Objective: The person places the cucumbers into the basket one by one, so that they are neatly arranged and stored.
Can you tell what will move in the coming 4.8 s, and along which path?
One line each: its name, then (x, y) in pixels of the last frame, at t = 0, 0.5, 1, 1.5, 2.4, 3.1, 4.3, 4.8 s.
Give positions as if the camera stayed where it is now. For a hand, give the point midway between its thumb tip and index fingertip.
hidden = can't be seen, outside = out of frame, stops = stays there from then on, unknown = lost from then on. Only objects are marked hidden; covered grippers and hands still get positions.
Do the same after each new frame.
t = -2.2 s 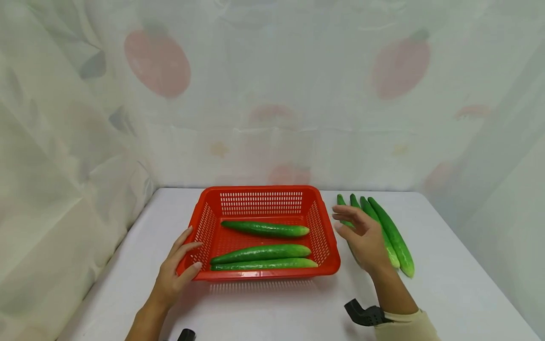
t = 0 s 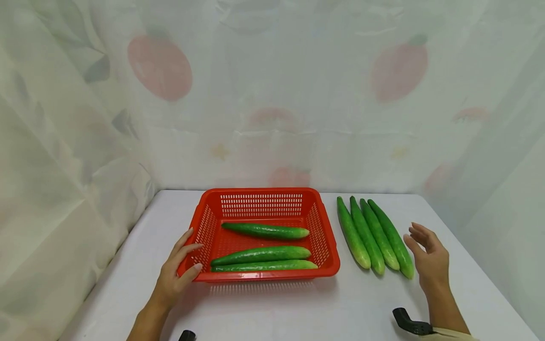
green cucumber: (394, 238) (394, 238) (394, 238) (392, 236) (401, 237) (402, 224) (369, 206) (350, 205)
right hand: (406, 230) (403, 238) (400, 248) (402, 249) (415, 248) (419, 242) (397, 223) (379, 220)

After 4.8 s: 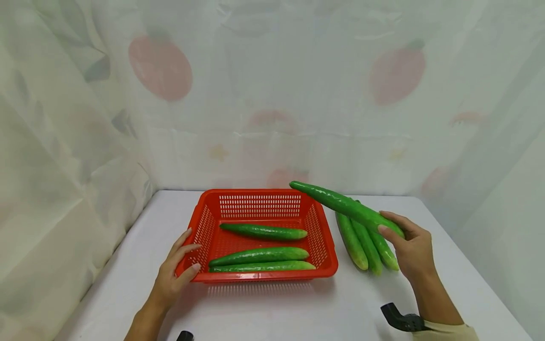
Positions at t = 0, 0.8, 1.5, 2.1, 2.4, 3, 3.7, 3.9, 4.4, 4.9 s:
green cucumber: (348, 207) (309, 213) (282, 221) (272, 227) (268, 229) (261, 235) (263, 238) stops
right hand: (377, 221) (336, 221) (308, 225) (294, 228) (289, 228) (279, 231) (279, 230) (281, 229) (283, 225) (287, 221)

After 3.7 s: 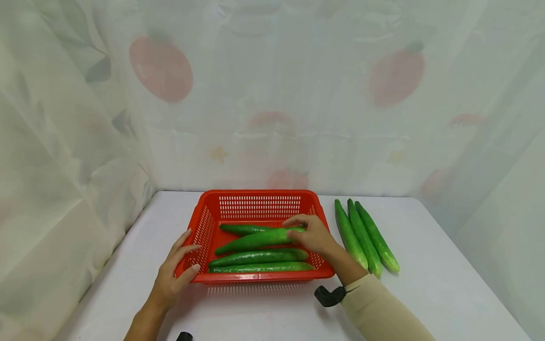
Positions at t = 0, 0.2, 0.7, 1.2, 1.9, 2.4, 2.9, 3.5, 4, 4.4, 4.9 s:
right hand: (279, 230) (281, 229) (283, 226) (287, 222) (305, 218) (324, 214) (347, 213) (377, 212) (390, 221) (391, 227) (387, 237)

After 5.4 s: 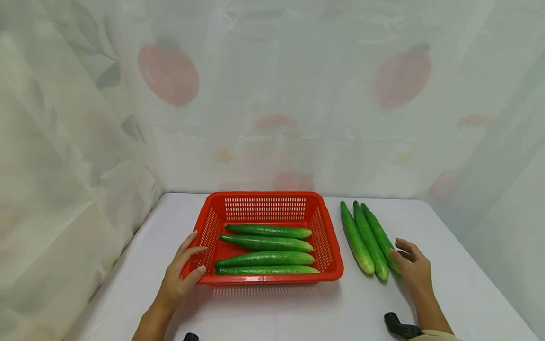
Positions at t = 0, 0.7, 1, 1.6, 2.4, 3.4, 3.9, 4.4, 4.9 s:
green cucumber: (382, 239) (383, 238) (383, 238) (393, 236) (394, 223) (376, 200) (350, 183) (324, 181) (293, 190)
right hand: (390, 245) (391, 251) (390, 251) (404, 249) (406, 239) (395, 215) (372, 198) (349, 188) (318, 189)

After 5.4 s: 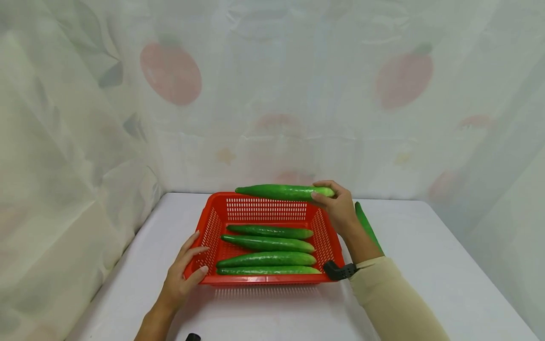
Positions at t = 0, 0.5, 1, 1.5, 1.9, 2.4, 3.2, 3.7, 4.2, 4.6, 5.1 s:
green cucumber: (285, 192) (276, 199) (274, 209) (274, 214) (272, 217) (268, 221) stops
right hand: (307, 190) (295, 193) (291, 201) (288, 205) (290, 205) (289, 205) (293, 194) (309, 190) (337, 193) (357, 200) (381, 210)

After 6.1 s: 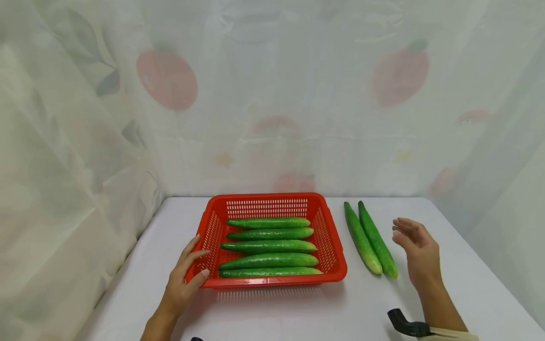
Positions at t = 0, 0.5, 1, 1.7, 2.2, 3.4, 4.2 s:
green cucumber: (377, 241) (377, 241) (377, 241) (376, 240) (376, 237) (375, 213) (344, 209)
right hand: (392, 227) (388, 233) (384, 239) (380, 249) (385, 250) (391, 229) (363, 220)

